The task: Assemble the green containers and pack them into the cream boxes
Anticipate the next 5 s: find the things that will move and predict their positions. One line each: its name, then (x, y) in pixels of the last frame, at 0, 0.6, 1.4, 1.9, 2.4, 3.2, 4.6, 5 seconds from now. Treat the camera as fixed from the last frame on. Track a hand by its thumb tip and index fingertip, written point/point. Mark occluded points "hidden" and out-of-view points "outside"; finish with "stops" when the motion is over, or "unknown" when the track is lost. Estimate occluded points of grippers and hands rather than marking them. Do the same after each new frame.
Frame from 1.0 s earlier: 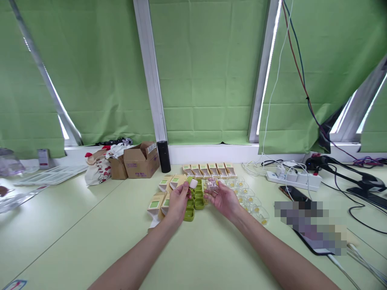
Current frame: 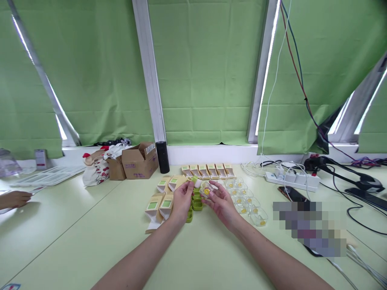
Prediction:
green lid with white insert: (195, 183) (194, 186) (197, 186) (201, 187) (203, 188) (205, 188) (205, 188) (205, 192)
left hand: (194, 181)/(196, 184) (197, 184)/(198, 187) (202, 187)/(200, 186) (204, 190)/(202, 186) (203, 189)/(200, 184) (207, 195)/(204, 185) (208, 196)/(201, 183) (209, 200)/(205, 186)

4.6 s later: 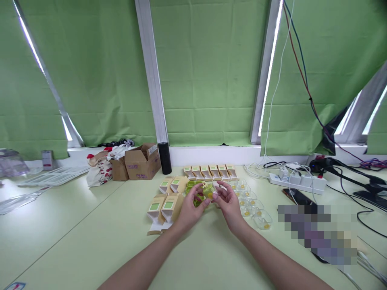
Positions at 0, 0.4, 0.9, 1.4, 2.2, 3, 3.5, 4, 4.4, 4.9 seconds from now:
green lid with white insert: (207, 189) (207, 193) (213, 210) (213, 215) stops
clear plastic container base: (210, 196) (211, 197) (213, 219) (214, 224) stops
cream box with green label: (187, 172) (187, 172) (187, 172) (187, 172) (187, 172) (187, 170) (187, 166) (206, 169) (215, 176) (216, 178)
left hand: (210, 198)/(203, 184) (212, 202)/(207, 187) (214, 223)/(214, 207) (214, 228)/(213, 214) (189, 185)/(193, 183) (200, 180)/(198, 177) (188, 176)/(192, 168) (190, 207)/(201, 192) (194, 224)/(208, 214) (206, 189)/(202, 175)
right hand: (213, 194)/(218, 184) (210, 200)/(217, 184) (227, 186)/(227, 182) (225, 188)/(226, 183) (225, 188)/(222, 186) (224, 188)/(221, 186) (224, 187)/(221, 185) (218, 182)/(217, 180) (219, 182)/(220, 177) (217, 189)/(214, 180)

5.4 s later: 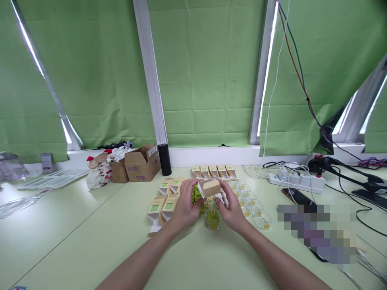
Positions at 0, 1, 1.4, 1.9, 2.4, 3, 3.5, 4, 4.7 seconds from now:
cream box with green label: (210, 189) (202, 197) (196, 180) (201, 183) (206, 186) stops
left hand: (201, 196)/(201, 183) (198, 199)/(197, 185) (194, 190)/(188, 176) (195, 187)/(190, 181) (197, 191)/(195, 183) (203, 201)/(203, 186) (202, 196)/(200, 185) stops
right hand: (214, 198)/(215, 180) (222, 194)/(218, 185) (222, 195)/(218, 184) (215, 198)/(209, 186) (217, 195)/(210, 187) (215, 196)/(211, 186) stops

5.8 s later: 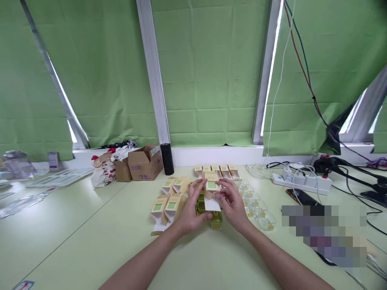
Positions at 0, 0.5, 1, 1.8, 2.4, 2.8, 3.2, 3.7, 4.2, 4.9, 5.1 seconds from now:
left hand: (213, 217)/(207, 181) (211, 207)/(205, 182) (206, 201)/(204, 184) (205, 198)/(203, 185) (205, 198)/(203, 186) (207, 200)/(203, 186) (208, 200)/(203, 186) (208, 199)/(203, 187) stops
right hand: (218, 193)/(216, 184) (217, 195)/(214, 186) (218, 198)/(213, 187) (216, 201)/(213, 189) (214, 203)/(212, 190) (214, 201)/(213, 189) (215, 200)/(212, 189) stops

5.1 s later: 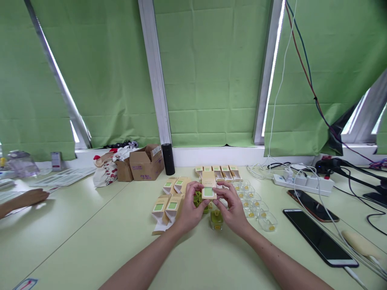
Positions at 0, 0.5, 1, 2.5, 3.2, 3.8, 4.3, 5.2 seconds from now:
green lid with white insert: (216, 215) (216, 215) (216, 215) (225, 214) (226, 214) (224, 214) (226, 214) (217, 200)
clear plastic container base: (216, 225) (216, 225) (216, 225) (225, 224) (226, 223) (224, 223) (225, 223) (212, 205)
cream box with green label: (209, 188) (209, 188) (207, 186) (211, 208) (212, 223) (210, 221) (212, 221) (213, 223)
left hand: (208, 197)/(204, 188) (208, 197)/(204, 188) (207, 198)/(203, 185) (207, 216)/(205, 198) (206, 220)/(207, 212) (204, 206)/(208, 198) (202, 215)/(207, 196) (203, 214)/(208, 195)
right hand: (216, 199)/(213, 192) (216, 198)/(212, 192) (214, 199)/(212, 189) (226, 223)/(223, 216) (227, 222)/(222, 215) (228, 222)/(223, 215) (232, 221)/(224, 214) (221, 206)/(215, 193)

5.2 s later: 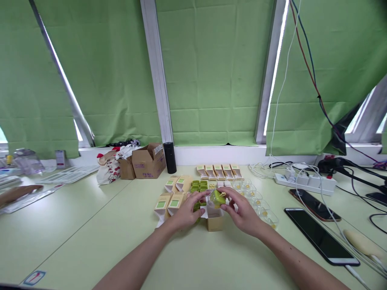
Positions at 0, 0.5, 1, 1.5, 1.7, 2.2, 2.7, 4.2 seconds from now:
green lid with white insert: (219, 197) (219, 199) (216, 206) (213, 211) (214, 211) stops
clear plastic container base: (214, 202) (215, 205) (213, 213) hidden hidden hidden hidden hidden
right hand: (223, 204)/(217, 191) (224, 205)/(217, 193) (221, 213)/(217, 203) (220, 211)/(216, 212) (218, 207)/(216, 211) (216, 208)/(215, 214) (218, 208)/(213, 210) (223, 202)/(224, 197)

